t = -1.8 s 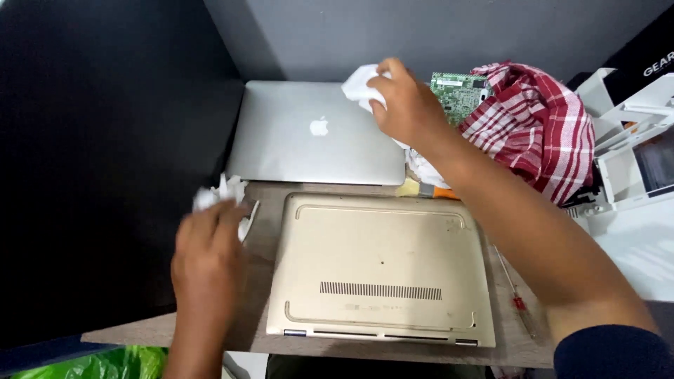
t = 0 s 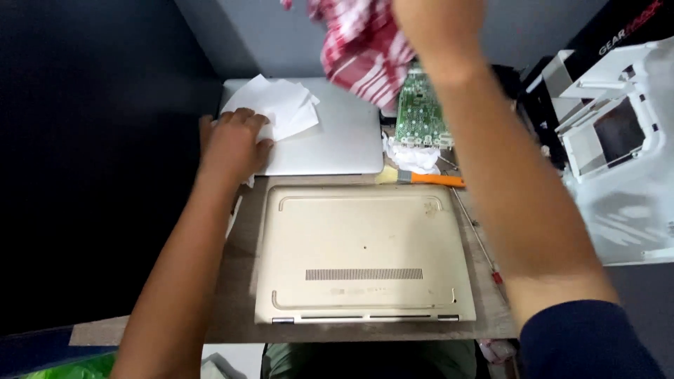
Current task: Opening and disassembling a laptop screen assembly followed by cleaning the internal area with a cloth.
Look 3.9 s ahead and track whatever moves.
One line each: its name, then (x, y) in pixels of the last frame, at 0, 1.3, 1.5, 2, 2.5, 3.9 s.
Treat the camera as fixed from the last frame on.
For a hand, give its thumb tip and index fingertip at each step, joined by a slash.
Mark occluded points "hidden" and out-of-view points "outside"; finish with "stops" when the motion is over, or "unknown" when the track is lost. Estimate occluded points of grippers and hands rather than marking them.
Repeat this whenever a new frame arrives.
gold HP laptop: (364, 253) (358, 247) (362, 245) (371, 248) (368, 251) (383, 223)
red and white plaid cloth: (363, 47) (347, 79) stops
left hand: (267, 144)/(266, 120) (308, 267)/(269, 212) (308, 245)/(271, 197) (313, 201)/(271, 184) (287, 185)/(270, 187) (312, 256)/(263, 221)
right hand: (432, 5)/outside (417, 286)/(444, 238) (424, 260)/(450, 215) (455, 232)/(470, 202) (457, 230)/(471, 201) (476, 189)/(478, 164)

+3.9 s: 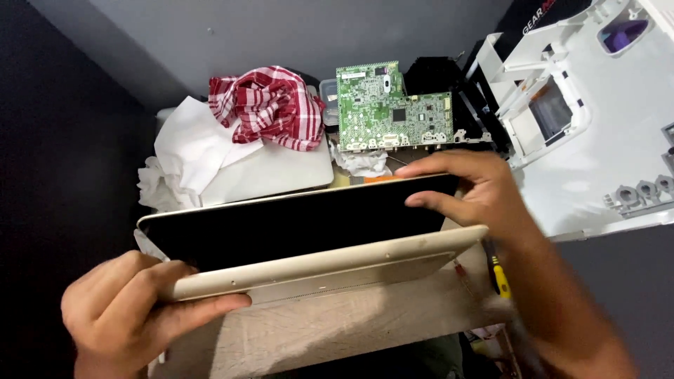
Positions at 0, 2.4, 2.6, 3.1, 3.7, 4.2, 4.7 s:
gold HP laptop: (316, 253) (322, 252) (321, 247) (319, 239) stops
left hand: (243, 302)/(181, 277) outside outside outside/(272, 373) (266, 218)/(186, 181) (260, 216)/(194, 176) (257, 245)/(185, 177)
right hand: (407, 200)/(403, 175) (359, 119)/(359, 115) (354, 113)/(351, 106) (351, 105)/(351, 103) (338, 217)/(344, 139) (366, 226)/(359, 145) (371, 229)/(373, 185)

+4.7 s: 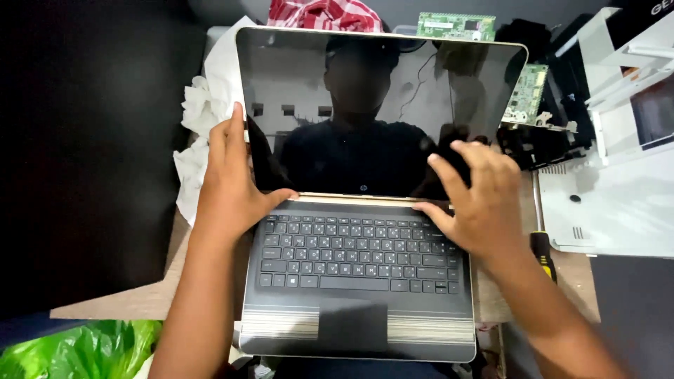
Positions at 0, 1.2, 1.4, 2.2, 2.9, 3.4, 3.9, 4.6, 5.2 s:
left hand: (295, 196)/(235, 106) (299, 209)/(247, 166) (300, 204)/(246, 167) (284, 179)/(249, 170) (271, 178)/(250, 173) (260, 174)/(247, 175) (274, 177)/(248, 175) (293, 200)/(245, 173) (295, 194)/(246, 169)
right hand: (416, 204)/(435, 157) (409, 190)/(417, 208) (408, 190)/(415, 206) (417, 193)/(422, 194) (452, 212)/(478, 189) (481, 191)/(476, 190) (483, 172)/(472, 188) (485, 173)/(473, 190) (486, 170)/(479, 183)

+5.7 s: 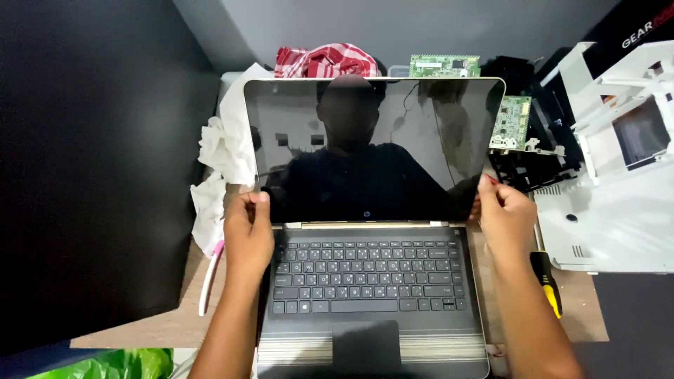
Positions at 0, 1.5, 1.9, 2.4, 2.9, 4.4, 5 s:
gold HP laptop: (366, 225) (368, 225) (368, 223) (366, 225) (368, 226) (389, 225) (382, 223)
left hand: (263, 194)/(263, 202) (255, 195)/(258, 201) (254, 195)/(257, 202) (254, 196)/(257, 202) (258, 196)/(259, 202) (459, 105)/(431, 87) (508, 86)/(508, 107)
right hand: (479, 177)/(472, 193) (481, 175)/(475, 190) (489, 158)/(478, 184) (486, 156)/(476, 177) (496, 156)/(483, 190) (500, 125)/(490, 162) (500, 127)/(509, 170)

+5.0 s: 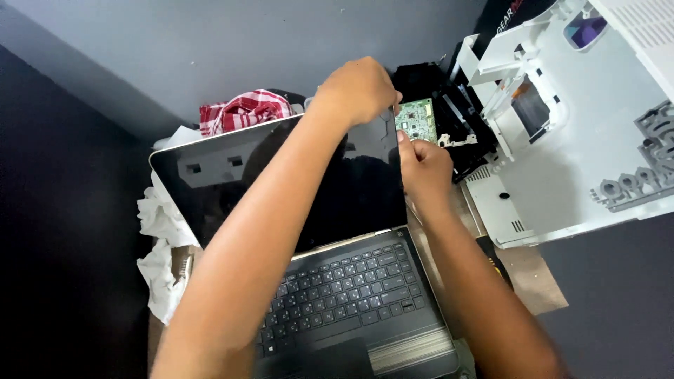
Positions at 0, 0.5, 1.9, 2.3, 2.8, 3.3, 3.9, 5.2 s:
left hand: (392, 99)/(398, 117) (390, 101)/(381, 110) (364, 93)/(364, 97) (367, 92)/(387, 104) (377, 87)/(389, 96) (384, 88)/(362, 98) (378, 103)/(382, 103) (355, 103)/(356, 103)
right hand: (402, 134)/(420, 170) (404, 133)/(420, 171) (404, 153)/(398, 149) (409, 131)/(403, 159) (401, 120)/(404, 150) (402, 118)/(418, 151) (403, 120)/(402, 150) (401, 102)/(404, 139)

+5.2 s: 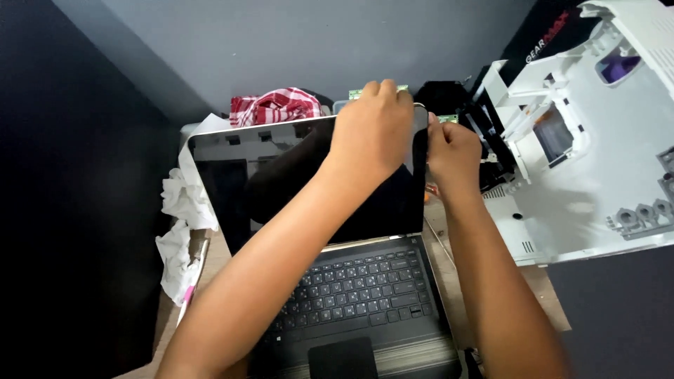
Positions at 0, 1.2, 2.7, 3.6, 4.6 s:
gold HP laptop: (335, 246) (331, 248) (333, 249) (323, 247) (321, 248)
left hand: (393, 112)/(394, 112) (391, 114)/(397, 110) (420, 108)/(401, 101) (271, 123)/(277, 127) (292, 115)/(269, 144)
right hand: (432, 117)/(430, 152) (410, 103)/(439, 119) (419, 100)/(455, 112) (416, 103)/(406, 95) (349, 107)/(396, 114)

